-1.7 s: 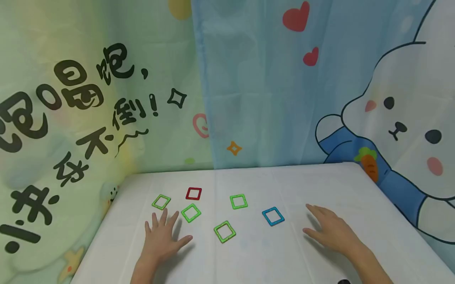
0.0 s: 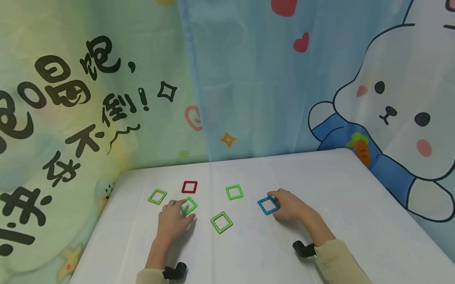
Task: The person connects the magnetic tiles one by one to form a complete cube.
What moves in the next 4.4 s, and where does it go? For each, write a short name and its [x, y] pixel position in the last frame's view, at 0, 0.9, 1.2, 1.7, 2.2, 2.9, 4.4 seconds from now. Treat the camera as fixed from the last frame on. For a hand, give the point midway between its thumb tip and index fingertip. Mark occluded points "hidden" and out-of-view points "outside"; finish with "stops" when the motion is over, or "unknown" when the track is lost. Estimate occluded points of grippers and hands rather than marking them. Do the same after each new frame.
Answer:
blue square magnetic tile: [269, 205] [262, 222] [259, 223] [258, 224] [257, 225] [254, 224] [248, 225]
green and red square magnetic tile: [222, 222] [222, 222] [222, 222] [222, 222] [223, 223] [227, 214] [245, 213]
left hand: [208, 203] [219, 211] [225, 215] [233, 220] [234, 216] [238, 207] [256, 204]
right hand: [282, 201] [277, 217] [274, 218] [276, 219] [274, 218] [273, 218] [267, 219]

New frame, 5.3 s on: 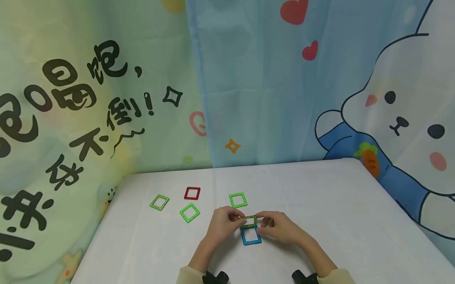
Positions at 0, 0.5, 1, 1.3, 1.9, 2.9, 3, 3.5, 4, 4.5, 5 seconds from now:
green and red square magnetic tile: [248, 222] [250, 220] [253, 218] stops
green square magnetic tile: [238, 200] [238, 200] [238, 200] [238, 200] [238, 200] [235, 202] [234, 203] [236, 206] [240, 211] [244, 213] [245, 216]
left hand: [259, 213] [257, 212] [246, 205] [246, 204] [250, 200] [246, 199] [246, 198] [246, 200] [249, 201] [252, 203] [253, 206]
right hand: [268, 218] [268, 215] [271, 214] [274, 216] [273, 220] [268, 226] [268, 225] [265, 226] stops

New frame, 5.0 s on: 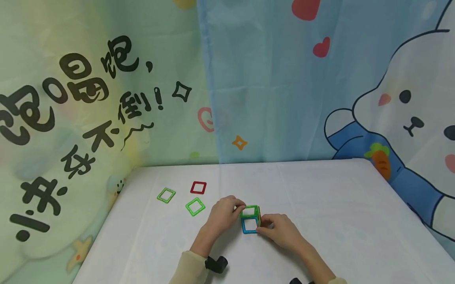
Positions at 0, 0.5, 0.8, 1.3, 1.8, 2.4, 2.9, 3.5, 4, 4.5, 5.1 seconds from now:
green and red square magnetic tile: [259, 219] [259, 218] [260, 217] [259, 218] [261, 219] [259, 219] [259, 220] [258, 222] [255, 222] [251, 223] [250, 223]
green square magnetic tile: [196, 207] [196, 207] [196, 207] [196, 207] [196, 207] [196, 207] [197, 205] [197, 207] [203, 205] [219, 209] [227, 214]
left hand: [259, 203] [259, 203] [259, 203] [259, 202] [259, 202] [243, 200] [218, 206] [213, 209] [217, 204] [228, 202] [237, 205]
right hand: [269, 222] [269, 210] [269, 208] [268, 207] [270, 202] [269, 203] [270, 205] [270, 208] [267, 207] stops

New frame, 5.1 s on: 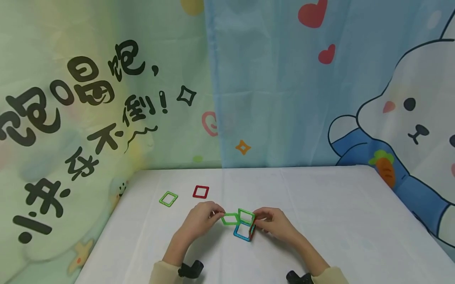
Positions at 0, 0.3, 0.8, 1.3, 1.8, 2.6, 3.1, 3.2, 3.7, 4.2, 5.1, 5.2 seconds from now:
green and red square magnetic tile: [252, 228] [251, 230] [248, 234] [246, 234] [242, 236] [241, 237] [241, 235] [241, 235] [239, 233] stops
left hand: [239, 210] [238, 209] [243, 210] [244, 212] [245, 211] [246, 209] [247, 208] [247, 208] [222, 198] [221, 196] [224, 199] [225, 201]
right hand: [266, 213] [266, 215] [265, 221] [264, 221] [260, 221] [255, 214] stops

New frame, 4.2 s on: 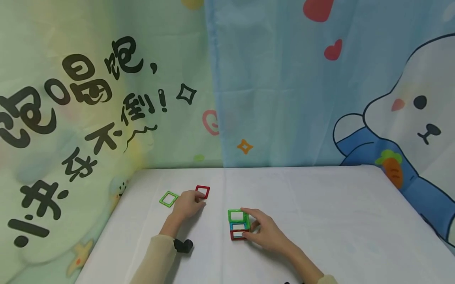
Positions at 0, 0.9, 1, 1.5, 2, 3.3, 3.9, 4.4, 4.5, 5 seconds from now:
red square magnetic tile: [202, 192] [205, 198] [206, 199] [215, 211] [218, 221] [227, 225] stops
left hand: [222, 197] [225, 200] [226, 201] [232, 211] [236, 219] [242, 218] [244, 218] stops

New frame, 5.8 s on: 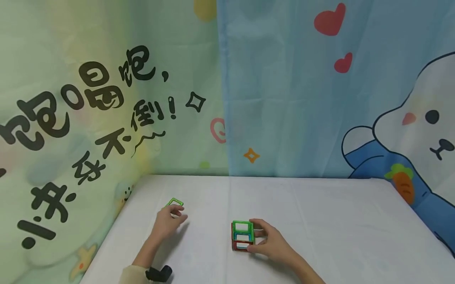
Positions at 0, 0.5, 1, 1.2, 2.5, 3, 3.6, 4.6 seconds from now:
green square magnetic tile: [174, 205] [174, 206] [173, 206] [174, 206] [210, 215] [234, 222] [245, 226] [247, 229]
left hand: [204, 208] [190, 201] [190, 204] [190, 204] [224, 212] [247, 217] [259, 222] [258, 224]

